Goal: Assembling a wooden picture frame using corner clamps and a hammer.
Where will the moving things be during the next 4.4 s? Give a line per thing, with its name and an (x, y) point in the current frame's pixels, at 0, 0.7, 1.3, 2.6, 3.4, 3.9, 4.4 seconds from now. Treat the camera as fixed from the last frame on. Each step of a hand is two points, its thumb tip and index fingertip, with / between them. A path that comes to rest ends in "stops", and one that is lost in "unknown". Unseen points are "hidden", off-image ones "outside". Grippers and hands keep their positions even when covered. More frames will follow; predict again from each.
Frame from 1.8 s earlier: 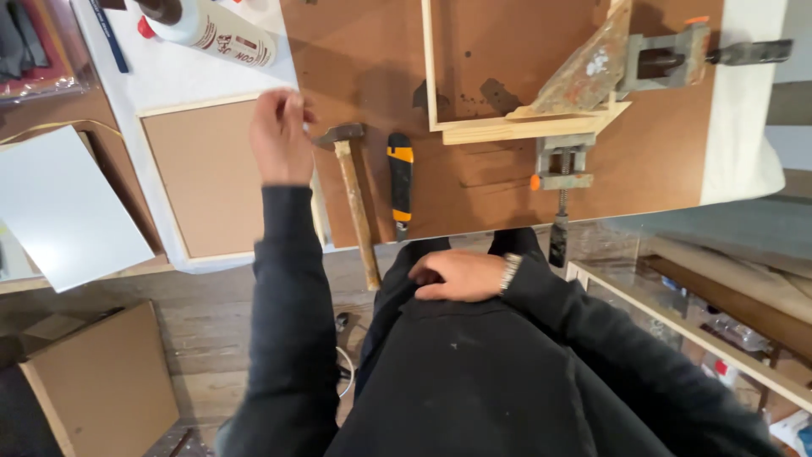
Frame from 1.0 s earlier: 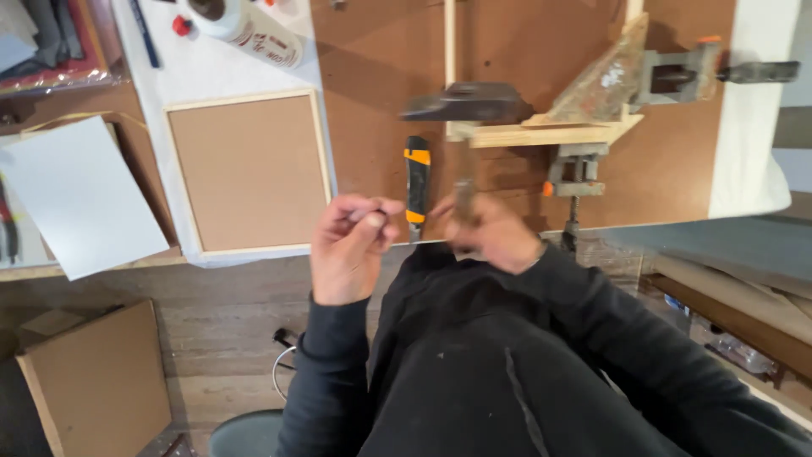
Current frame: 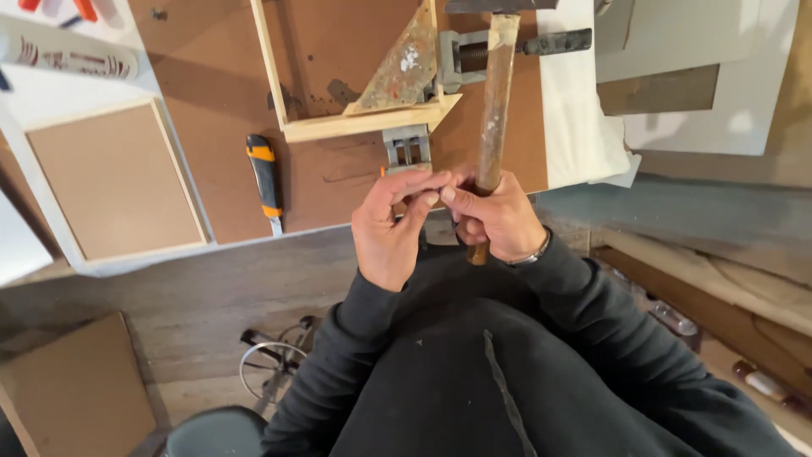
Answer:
wooden-handled hammer: (495, 114) (525, 97) (522, 88) (569, 113) (546, 148) (508, 150) (476, 132)
small nail: (439, 192) (489, 181) (482, 177) hidden hidden hidden hidden
left hand: (427, 195)/(422, 172) (484, 187)/(486, 172) (475, 173)/(474, 169) (421, 96)/(420, 101) (417, 96)/(418, 104) stops
right hand: (449, 190)/(450, 193) (498, 177)/(496, 180) (493, 163)/(486, 165) (523, 174)/(521, 184) (538, 194)/(554, 197) (516, 198)/(534, 177) (497, 184)/(498, 139)

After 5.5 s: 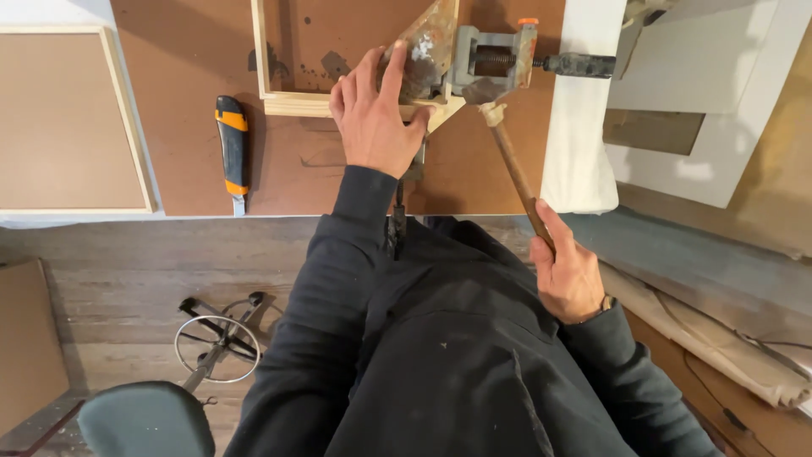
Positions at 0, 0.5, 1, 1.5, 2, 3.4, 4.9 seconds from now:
wooden-handled hammer: (511, 161) (502, 149) (495, 151) (484, 151) (494, 150) (511, 184) (159, 78)
left hand: (427, 110)/(397, 41) (419, 92)/(381, 32) (418, 92)/(383, 31) (420, 91)/(383, 31) (419, 91)/(382, 31) (401, 216)/(370, 200) (194, 134)/(140, 78)
right hand: (536, 238)/(544, 201) (527, 230)/(533, 196) (529, 230)/(531, 197) (514, 221)/(516, 185) (523, 226)/(527, 196) (567, 173)/(586, 158) (418, 244)/(420, 226)

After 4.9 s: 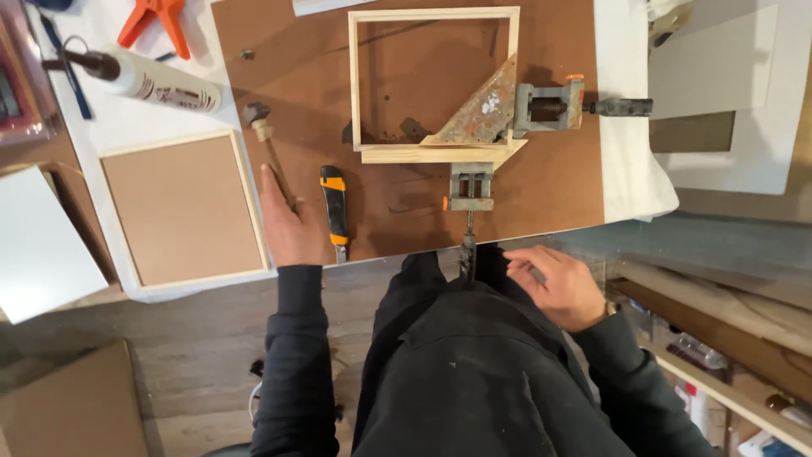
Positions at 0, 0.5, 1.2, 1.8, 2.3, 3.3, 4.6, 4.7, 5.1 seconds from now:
wooden-handled hammer: (273, 163) (277, 179) (291, 192) stops
open wooden picture frame: (433, 79) (433, 79) (496, 115) (480, 129) stops
gray metal corner clamp: (505, 137) (515, 143) (516, 208) (501, 214) (496, 215) (500, 217) (498, 219) (505, 225) (508, 221)
paint-stained triangular block: (483, 113) (483, 113) (511, 175) (497, 183) stops
mitered wooden strip: (440, 155) (440, 155) (512, 194) (559, 239) stops
left hand: (300, 203)/(262, 165) (302, 208)/(273, 185) (429, 286)/(422, 263) (431, 277)/(412, 275) (426, 278)/(425, 274) (392, 296)/(398, 291) (385, 278)/(389, 290) (406, 277)/(383, 270) (481, 238)/(441, 203)
right hand: (512, 269)/(510, 252) (613, 133)/(631, 106) (603, 248)/(611, 223) (573, 257)/(601, 265) (576, 247)/(592, 248) (619, 252)/(601, 253) (604, 260)/(618, 238) (594, 255)/(621, 225) (524, 227)/(556, 183)

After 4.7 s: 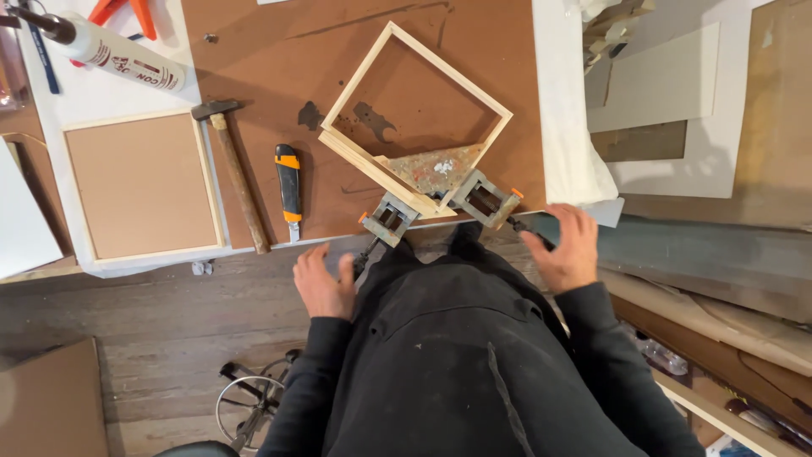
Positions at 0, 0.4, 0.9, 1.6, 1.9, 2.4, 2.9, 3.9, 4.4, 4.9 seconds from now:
open wooden picture frame: (417, 118) (417, 118) (417, 118) (417, 118) (417, 118) (417, 119) (457, 115) (499, 159) (492, 222) (483, 301)
gray metal corner clamp: (435, 202) (434, 196) (432, 193) (437, 187) (436, 185) stops
paint-stained triangular block: (435, 169) (435, 169) (435, 169) (514, 50) stops
left hand: (349, 254)/(329, 249) (416, 216)/(378, 182) (413, 216)/(380, 187) (408, 218)/(380, 189) (408, 220)/(376, 186) (408, 189)/(398, 161) (383, 102)/(390, 63) (440, 175)/(452, 146) unknown
right hand: (522, 235)/(547, 207) (456, 206)/(483, 164) (458, 203)/(483, 160) (497, 96)/(550, 18) (508, 92)/(548, 24) (505, 149)/(485, 140) (563, 58)/(561, 41) (615, 94)/(547, 75) unknown

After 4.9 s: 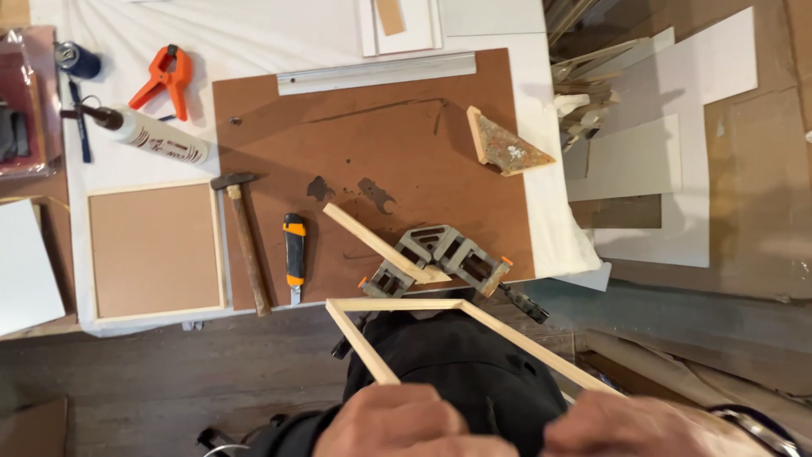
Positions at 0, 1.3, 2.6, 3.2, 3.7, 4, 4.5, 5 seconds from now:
black and orange utility knife: (294, 254) (294, 254) (294, 254) (294, 254) (298, 222) (297, 239) (495, 250) (564, 304)
open wooden picture frame: (463, 368) (434, 268) (387, 127) stops
mitered wooden strip: (382, 246) (382, 246) (382, 246) (387, 232) (378, 225) stops
left hand: outside/(477, 449) (235, 261)/(265, 221) (314, 150)/(312, 139) (372, 238)/(379, 218) (310, 218)/(297, 205) (313, 256)/(293, 250) (430, 265)/(428, 253) (451, 255)/(463, 273)

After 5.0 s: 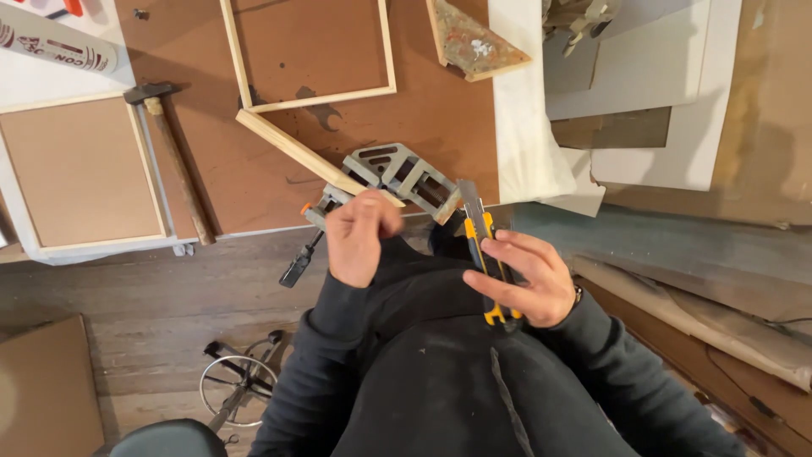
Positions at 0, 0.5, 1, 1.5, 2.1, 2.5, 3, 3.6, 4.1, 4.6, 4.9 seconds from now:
black and orange utility knife: (490, 260) (525, 267) (442, 278) (343, 252) (342, 243) (350, 240) (356, 252) (369, 259) (401, 250) (353, 262) (347, 229)
gray metal corner clamp: (384, 180) (384, 180) (384, 180) (402, 178) (401, 178) (402, 175) (404, 184) (405, 181) (397, 177) stops
left hand: (373, 199)/(389, 220) (449, 261)/(452, 259) (354, 246)/(356, 249) (334, 200)/(341, 173) (348, 194)/(348, 182) (347, 196)/(353, 182) (347, 204)/(356, 182) (350, 201)/(354, 177) (363, 230)/(364, 198) (334, 212)/(333, 219) (194, 183)/(207, 206)
right hand: (490, 279)/(472, 272) (481, 283)/(480, 254) (435, 270)/(443, 255) (392, 224)/(396, 212) (390, 227)/(393, 220) (391, 220)/(396, 220) (388, 229)/(392, 224) (394, 237)/(399, 231) (413, 238)/(416, 234) (393, 249)/(394, 246) (373, 243)/(384, 244)

